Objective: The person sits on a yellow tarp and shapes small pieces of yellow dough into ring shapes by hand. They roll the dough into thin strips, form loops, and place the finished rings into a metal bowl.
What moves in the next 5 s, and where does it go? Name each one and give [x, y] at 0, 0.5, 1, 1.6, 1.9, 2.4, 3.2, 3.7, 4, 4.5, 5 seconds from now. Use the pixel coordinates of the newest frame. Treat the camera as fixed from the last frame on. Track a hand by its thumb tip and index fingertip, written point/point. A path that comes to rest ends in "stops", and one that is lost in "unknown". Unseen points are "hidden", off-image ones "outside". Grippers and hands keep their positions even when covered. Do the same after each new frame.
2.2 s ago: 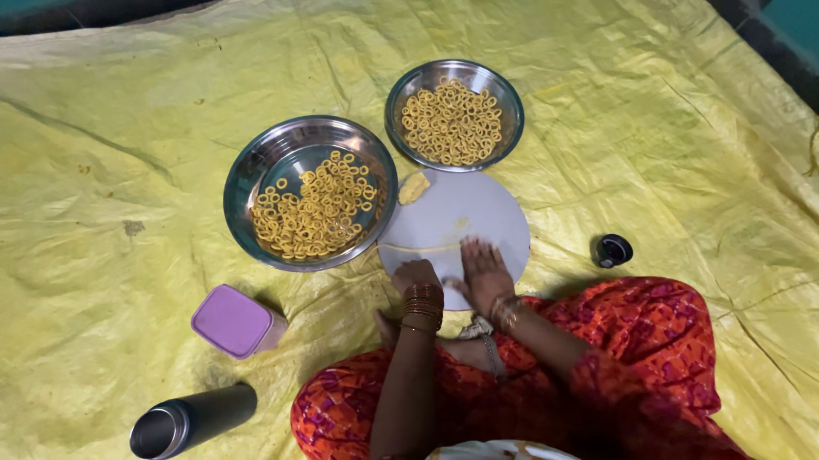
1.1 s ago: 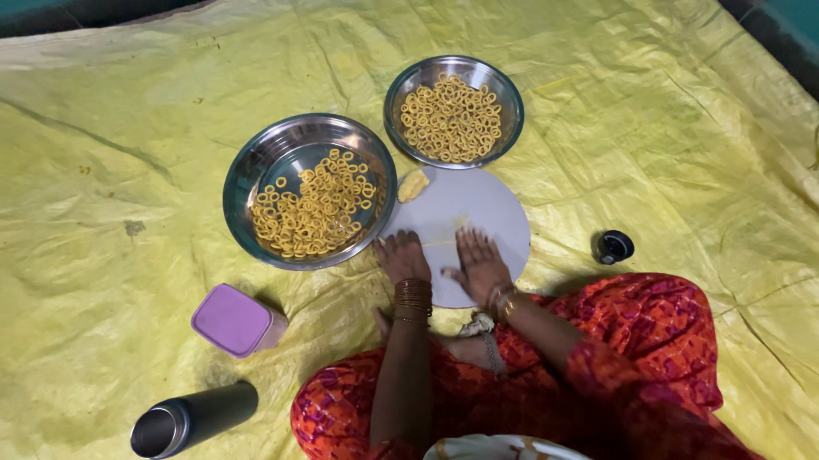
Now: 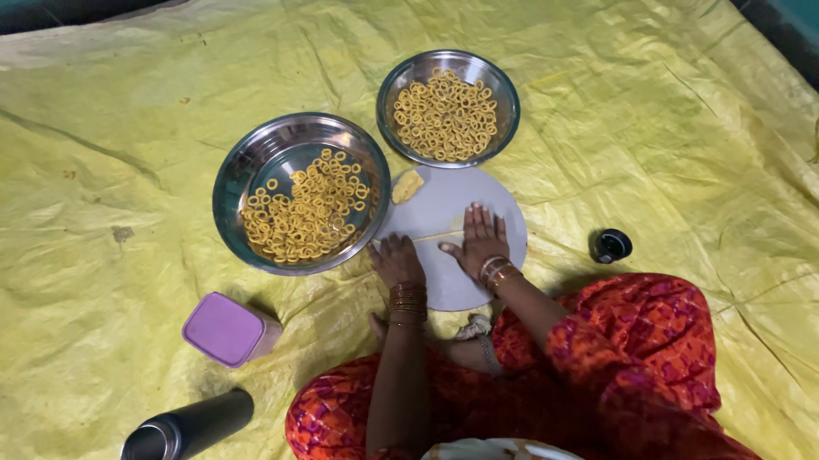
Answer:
thin yellow dough strip: [438, 235] [444, 237] [451, 251] [447, 264] [469, 235] [456, 262] [453, 264] [462, 266] [466, 267] [454, 291] [454, 291]
left hand: [405, 245]/[402, 239] [399, 248]/[397, 246] [401, 250]/[402, 242] [440, 241]/[439, 231] [440, 252]/[447, 245] [450, 255]/[455, 246] [447, 237]/[442, 219] [444, 243]/[460, 225] [434, 240]/[444, 219] [440, 236]/[433, 219] [447, 246]/[444, 227]
right hand: [442, 244]/[469, 209] [448, 246]/[475, 207] [489, 265]/[483, 248] [451, 253]/[447, 240] [489, 216]/[485, 212] [464, 251]/[461, 246] [461, 256]/[453, 251] [467, 247]/[458, 248] [470, 244]/[462, 245] [461, 255]/[456, 241] [463, 240]/[454, 242]

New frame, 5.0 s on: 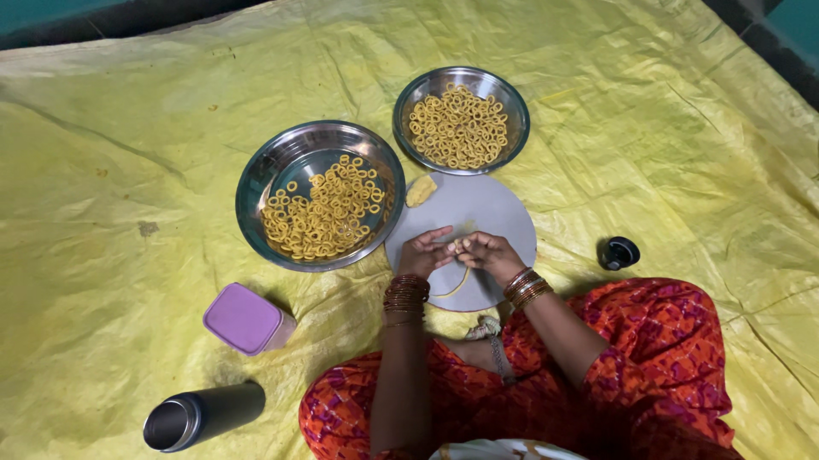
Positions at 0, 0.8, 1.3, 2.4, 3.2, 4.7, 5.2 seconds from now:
thin yellow dough strip: [463, 281] [463, 281] [468, 272] [462, 248] [465, 253] [472, 271] [472, 271]
small yellow dough ring: [459, 244] [465, 200] hidden hidden hidden hidden hidden
left hand: [453, 248]/[450, 230] [443, 242]/[436, 230] [439, 286]/[437, 282] [453, 246]/[455, 233] [454, 240]/[458, 222] [441, 238]/[441, 231] [447, 240]/[451, 232]
right hand: [469, 242]/[460, 244] [471, 200]/[466, 198] [468, 274]/[456, 257] [469, 253]/[462, 252] [467, 248]/[457, 250] [468, 256]/[458, 248] [466, 246]/[458, 245]

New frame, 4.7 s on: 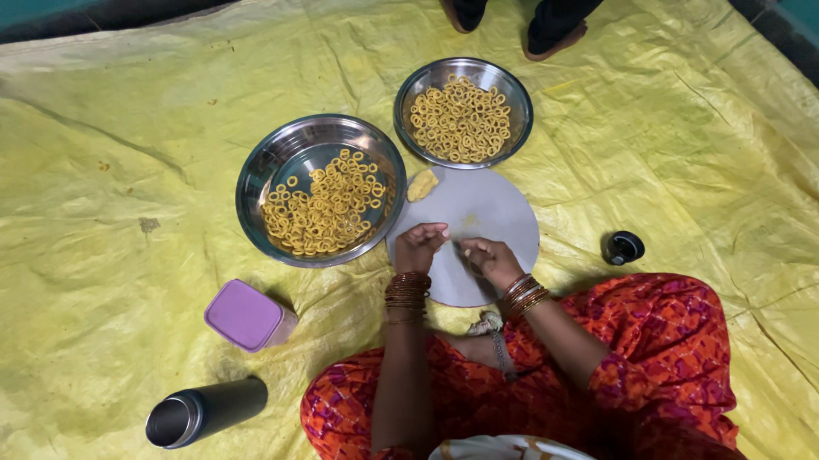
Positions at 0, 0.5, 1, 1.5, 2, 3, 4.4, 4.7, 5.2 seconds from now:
thin yellow dough strip: [471, 266] [471, 266] [471, 266] [471, 266] [471, 266] [468, 255] [468, 226] [471, 260] [481, 258]
small yellow dough ring: [444, 234] [458, 239] [459, 244] [454, 245] hidden hidden hidden hidden hidden
left hand: [444, 234]/[444, 227] [450, 236]/[455, 228] [455, 246]/[456, 236] [446, 235]/[447, 225] [442, 245]/[441, 233] [462, 242]/[462, 238] [447, 231]/[450, 222] [458, 231]/[456, 219] [455, 238]/[473, 219]
right hand: [471, 251]/[462, 244] [470, 242]/[461, 241] [469, 250]/[462, 247] [467, 250]/[460, 248] [488, 170]/[481, 167] [477, 256]/[474, 246] [486, 226]/[480, 226] [465, 249]/[458, 249] [478, 240]/[470, 243]

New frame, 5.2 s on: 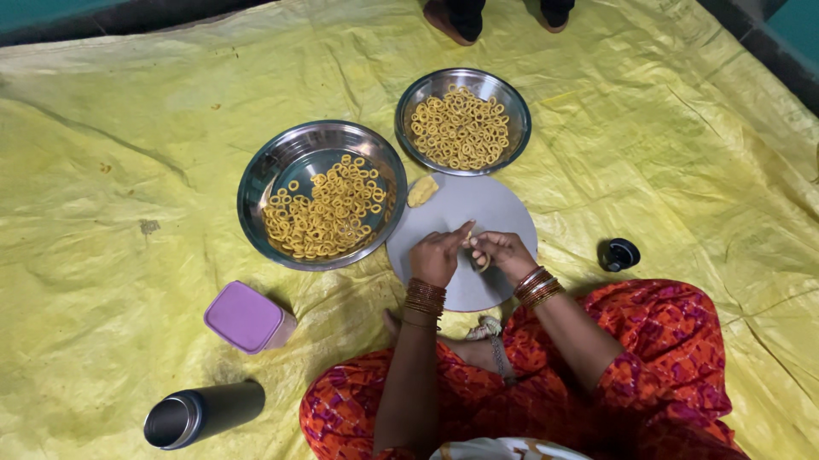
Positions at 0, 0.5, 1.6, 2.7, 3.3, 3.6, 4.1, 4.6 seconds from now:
thin yellow dough strip: [480, 258] [492, 254] [479, 269] [481, 248] [447, 250] [441, 239] stops
left hand: [454, 239]/[472, 220] [450, 239]/[458, 217] [448, 236]/[446, 216] [468, 274]/[471, 260] [410, 249]/[411, 247] [404, 262]/[395, 257] [405, 266]/[398, 264] [401, 268]/[391, 263]
right hand: [477, 241]/[468, 244] [491, 230]/[480, 235] [467, 242]/[459, 240] [489, 237]/[481, 227] [489, 261]/[485, 239] [455, 251]/[466, 222] [453, 251]/[469, 220] [457, 266]/[473, 229]

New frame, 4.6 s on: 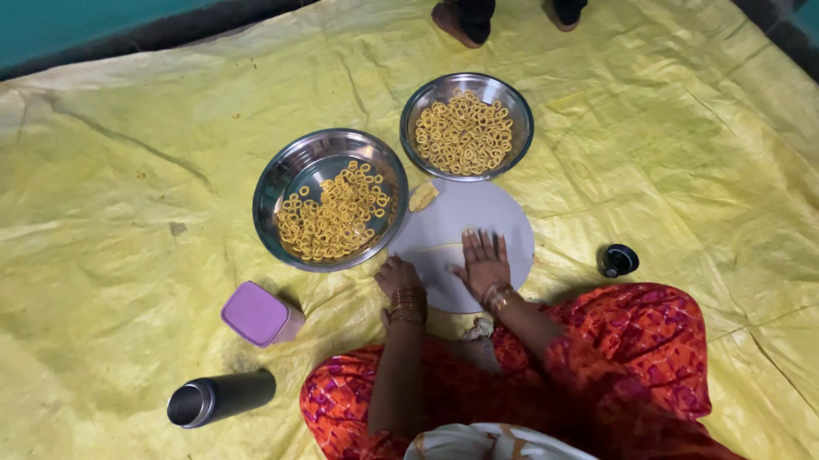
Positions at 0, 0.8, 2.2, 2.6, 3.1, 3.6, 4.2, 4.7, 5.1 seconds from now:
thin yellow dough strip: [442, 245] [449, 251] [432, 262] [428, 264] [427, 260] [448, 259] [450, 253] [447, 248] [445, 248]
left hand: [404, 268]/[397, 264] [400, 277]/[394, 271] [409, 280]/[406, 276] [414, 282]/[411, 280] [403, 282]/[398, 276] [414, 292]/[402, 280] [404, 289]/[396, 279] stops
right hand: [450, 268]/[466, 234] [463, 275]/[476, 240] [428, 296]/[418, 263] [424, 290]/[415, 265] [427, 270]/[421, 242] [483, 255]/[480, 249] [456, 273]/[457, 247] [441, 273]/[449, 238] [443, 274]/[452, 238]

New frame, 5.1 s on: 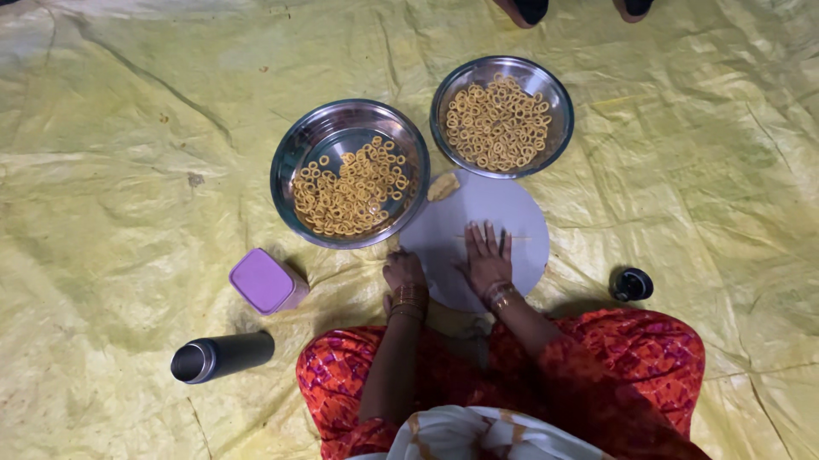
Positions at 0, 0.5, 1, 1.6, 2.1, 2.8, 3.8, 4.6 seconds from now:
thin yellow dough strip: [461, 236] [462, 253] [461, 254] [464, 264] [490, 268] [512, 270] [559, 311] [550, 299]
left hand: [410, 264]/[409, 260] [419, 275]/[409, 259] [418, 273]/[410, 261] [419, 277]/[403, 252] [465, 262]/[469, 258] [501, 269]/[501, 256] [558, 321]/[579, 300] [500, 300]/[489, 277]
right hand: [453, 262]/[469, 228] [457, 288]/[468, 256] [447, 282]/[455, 249] [469, 287]/[467, 260] [513, 273]/[512, 259] [517, 280]/[512, 277] [544, 295]/[532, 293] [541, 273]/[531, 275]

